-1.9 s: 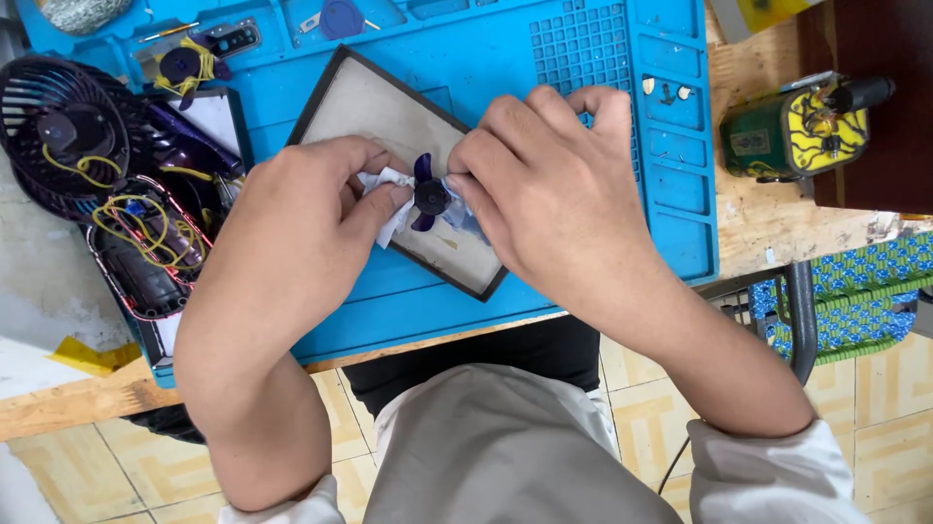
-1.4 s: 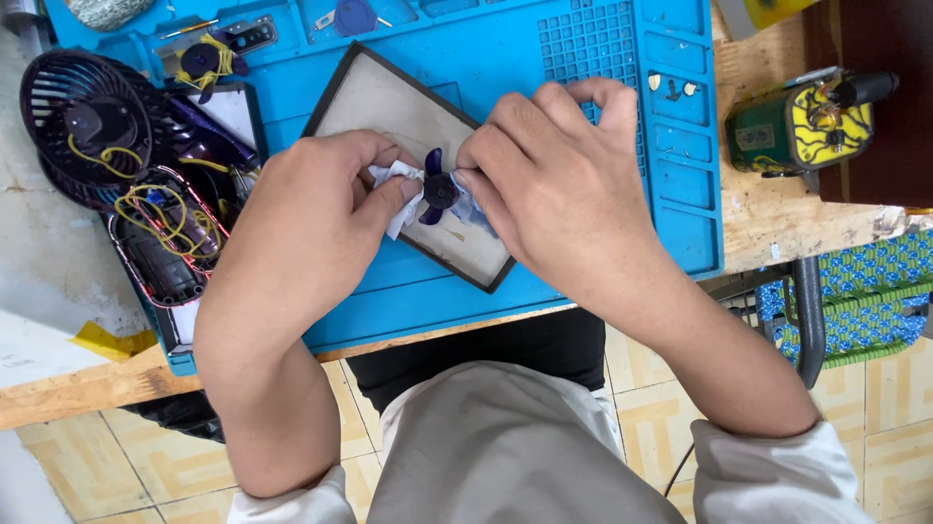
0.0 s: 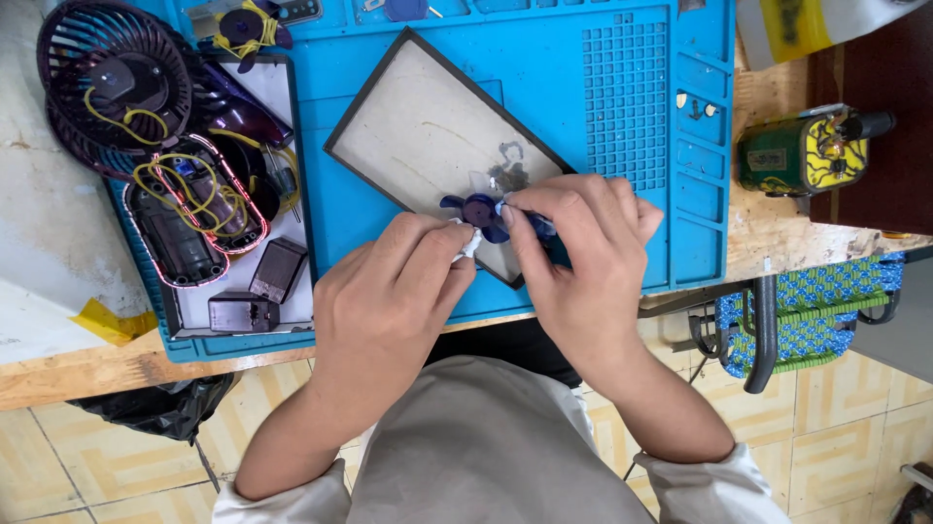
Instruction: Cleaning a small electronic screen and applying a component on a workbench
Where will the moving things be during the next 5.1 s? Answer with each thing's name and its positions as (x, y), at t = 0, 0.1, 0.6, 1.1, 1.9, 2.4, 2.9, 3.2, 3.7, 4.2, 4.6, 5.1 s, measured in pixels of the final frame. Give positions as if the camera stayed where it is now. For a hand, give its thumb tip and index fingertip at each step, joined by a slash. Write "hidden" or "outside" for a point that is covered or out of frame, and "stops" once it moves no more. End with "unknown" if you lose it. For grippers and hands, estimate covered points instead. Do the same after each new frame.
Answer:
small purple fan propeller: (478, 211) (480, 210) (478, 214) (476, 212) (481, 213) (484, 214) (489, 219) (490, 220) (490, 221) (486, 227) (454, 196) (465, 174)
crumpled white tissue: (468, 243) (469, 242) (460, 244) (459, 241) (463, 242) (463, 242) (462, 246) (461, 247) (461, 248) (448, 240) (421, 214) (429, 156)
blue-stained wipe: (525, 218) (526, 214) (510, 219) (513, 219) (518, 197) (522, 203) (526, 214) (530, 212) (529, 211) (579, 222) (905, 146) outside
left hand: (458, 237)/(463, 236) (452, 237)/(466, 232) (438, 237)/(458, 236) (443, 236)/(456, 232) (450, 237)/(460, 230) (457, 236)/(463, 231) (460, 237)/(466, 237) (465, 237)/(469, 238) (468, 236)/(469, 243) (458, 244)/(455, 235) (429, 197)/(435, 203) (446, 155)/(430, 148)
right hand: (511, 203)/(510, 209) (509, 204)/(514, 208) (508, 207)/(510, 209) (523, 219)/(507, 213) (535, 232)/(509, 208) (545, 245)/(512, 218) (533, 247)/(522, 234) (544, 244)/(520, 228) (540, 236)/(526, 226) (599, 204)/(587, 201) outside outside

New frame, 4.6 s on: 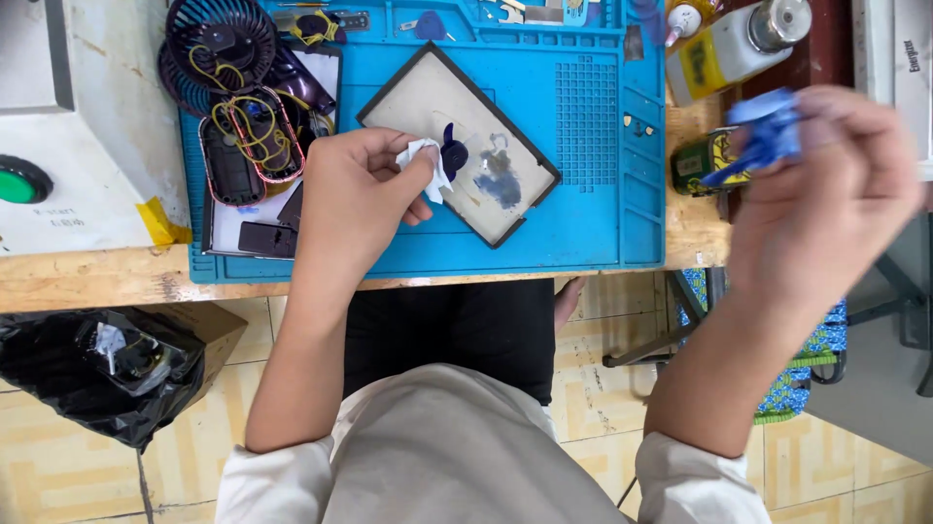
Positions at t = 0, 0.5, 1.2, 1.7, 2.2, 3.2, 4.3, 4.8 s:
small purple fan propeller: (453, 153) (462, 150) (463, 128) (466, 138) (464, 138) (473, 161) stops
crumpled white tissue: (427, 164) (436, 133) (434, 120) (442, 124) (398, 76) hidden (449, 125) (452, 133)
blue-stained wipe: (761, 131) (823, 10) (797, 17) (599, 118) (492, 143) (499, 168) stops
left hand: (435, 150)/(438, 159) (449, 133)/(437, 127) (432, 110)/(422, 103) (438, 114)/(436, 115) (399, 76)/(392, 86) (435, 144)/(434, 173) (435, 157)/(436, 181) (448, 139)/(442, 135)
right hand: (814, 117)/(809, 117) outside (785, 17)/(790, 14) (591, 105)/(598, 103) (480, 135)/(485, 135) (486, 153)/(489, 159) (483, 154)/(486, 154) (494, 155)/(491, 157)

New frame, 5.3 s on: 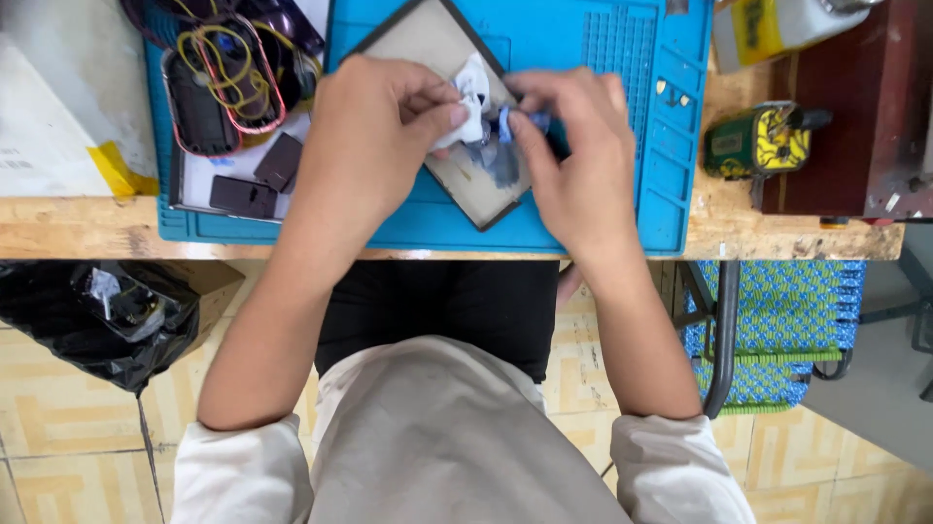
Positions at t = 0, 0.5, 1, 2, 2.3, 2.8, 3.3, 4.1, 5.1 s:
small purple fan propeller: (487, 128) (471, 131) (471, 133) (476, 128) (474, 128) (472, 129) (470, 125) (468, 132) (498, 140)
blue-stained wipe: (520, 124) (503, 130) (508, 139) (499, 137) (495, 139) (514, 128) (500, 127) (507, 129) (527, 154)
left hand: (466, 110)/(463, 113) (455, 108)/(452, 116) (455, 108)/(458, 107) (458, 109)/(460, 102) (455, 109)/(460, 104) (453, 110)/(460, 104) (452, 107)/(457, 103) (451, 110)/(457, 103) (433, 142)/(465, 129)
right hand: (513, 113)/(510, 84) (490, 121)/(491, 105) (493, 133)/(513, 134) (495, 132)/(511, 132) (502, 124)/(511, 134) (521, 121)/(530, 132) (509, 112)/(520, 131) (510, 120)/(519, 134) (525, 141)/(532, 151)

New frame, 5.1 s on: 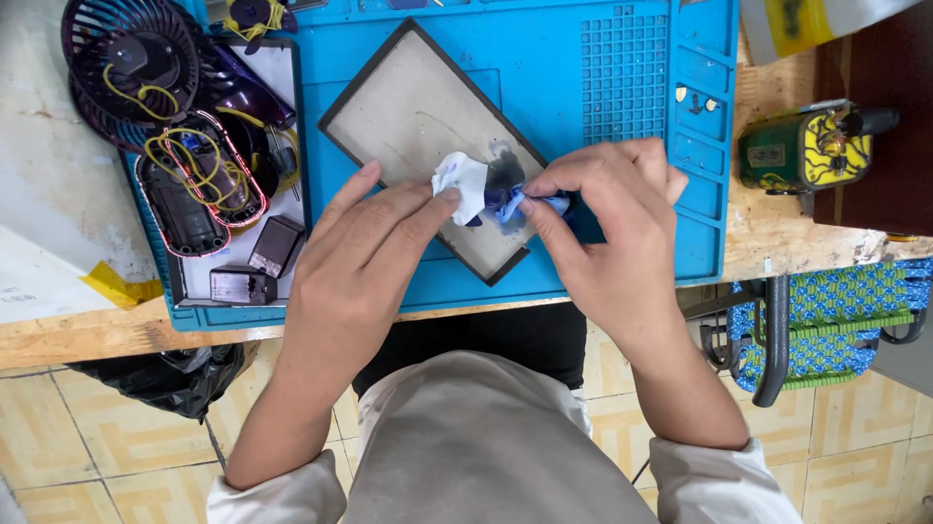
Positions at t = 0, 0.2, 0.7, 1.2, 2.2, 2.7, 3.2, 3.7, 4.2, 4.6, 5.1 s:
small purple fan propeller: (491, 201) (483, 204) (461, 194) (455, 199) (456, 197) (459, 199) (459, 197) (461, 197) (460, 195) (459, 193) (459, 201)
crumpled white tissue: (461, 185) (461, 187) (440, 171) (434, 172) (438, 168) stops
blue-stained wipe: (528, 205) (513, 203) (500, 201) (490, 185) (488, 184) (491, 178) (492, 182) (486, 175) (499, 172) (501, 180) (494, 172)
left hand: (418, 223)/(452, 199) (432, 209)/(454, 204) (440, 200)/(437, 188) (435, 199)/(433, 193) (437, 199)/(436, 185) (439, 192)/(434, 188) (438, 193)/(435, 191) (444, 193)/(440, 193) (442, 194)/(436, 192) (442, 198)/(436, 192) (444, 202)/(441, 194)
right hand: (523, 190)/(532, 201) (506, 191)/(514, 196) (486, 184)/(494, 193) (479, 165)/(490, 178) (495, 189)/(479, 187) (480, 251)/(476, 191) (492, 243)/(478, 194) (479, 247)/(475, 214) (509, 224)/(493, 190) (518, 179)/(505, 186) (488, 221)/(476, 196)

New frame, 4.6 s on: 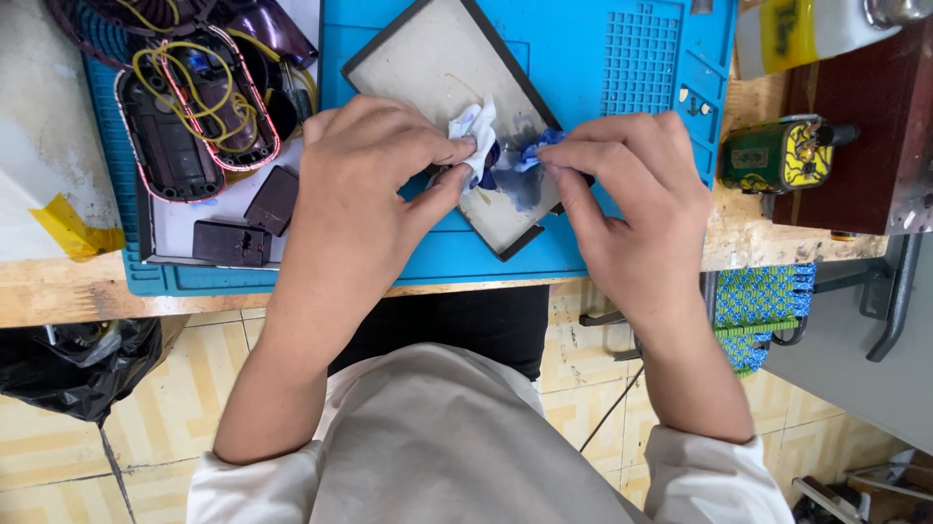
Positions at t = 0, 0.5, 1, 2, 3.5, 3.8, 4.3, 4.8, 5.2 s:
small purple fan propeller: (490, 162) (493, 168) (497, 168) (491, 166) (474, 148) (471, 158) (469, 157) (540, 137) (556, 147)
crumpled white tissue: (472, 138) (477, 138) (479, 138) (476, 139) (447, 144) (448, 150) (447, 145) (463, 100) (525, 149)
blue-stained wipe: (541, 150) (535, 142) (537, 145) (542, 156) (567, 183) (519, 150) (544, 145) (559, 171) (558, 179)
left hand: (469, 166)/(469, 158) (474, 169)/(474, 160) (472, 168)/(476, 161) (472, 170)/(472, 158) (457, 126)/(447, 144) (463, 130)/(445, 159) (457, 130)/(451, 141) (451, 83)/(449, 78) (523, 143)/(529, 126)
right hand: (557, 151)/(546, 156) (523, 191)/(513, 165) (523, 176)/(519, 155) (574, 159)/(550, 156) (593, 176)/(580, 164) (529, 154)/(520, 146) (544, 145)/(548, 139) (567, 150)/(571, 157) (574, 155)/(579, 165)

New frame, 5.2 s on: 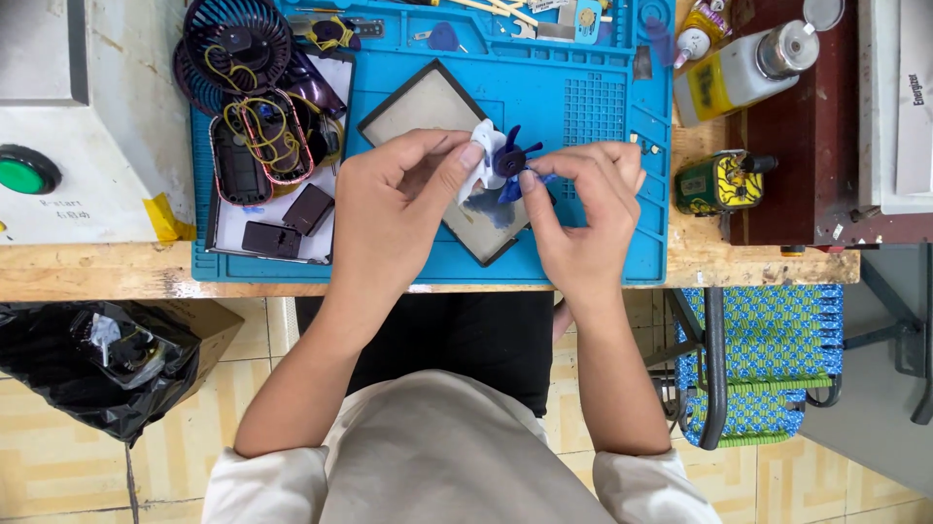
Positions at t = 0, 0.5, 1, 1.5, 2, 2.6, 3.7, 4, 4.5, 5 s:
small purple fan propeller: (509, 159) (486, 174) (459, 144) (453, 150) (455, 148) (453, 146) (445, 161) (447, 165) (457, 165) (450, 162)
crumpled white tissue: (483, 157) (463, 176) (438, 139) (429, 142) (431, 140) (429, 142) (436, 159) (443, 160) (447, 149) (448, 150)
blue-stained wipe: (516, 186) (557, 155) (554, 175) (689, 149) (825, 38) (752, 103) (472, 163) (472, 163) (491, 164) (472, 166)
left hand: (478, 151)/(487, 143) (469, 158)/(460, 185) (455, 116)/(443, 130) (447, 128)/(425, 147) (446, 128)/(434, 139) (446, 121)/(427, 137) (448, 142)/(426, 149) (452, 143)/(413, 146) (454, 139)/(419, 147) (450, 136)/(409, 160)
right hand: (526, 167)/(531, 175) (563, 164)/(589, 139) (563, 178)/(577, 169) (663, 154)/(696, 130) (812, 38)/(824, 35) (733, 98)/(744, 91) (463, 161)/(461, 156) (452, 165)/(455, 159) (479, 163)/(488, 154) (467, 160)/(462, 164)

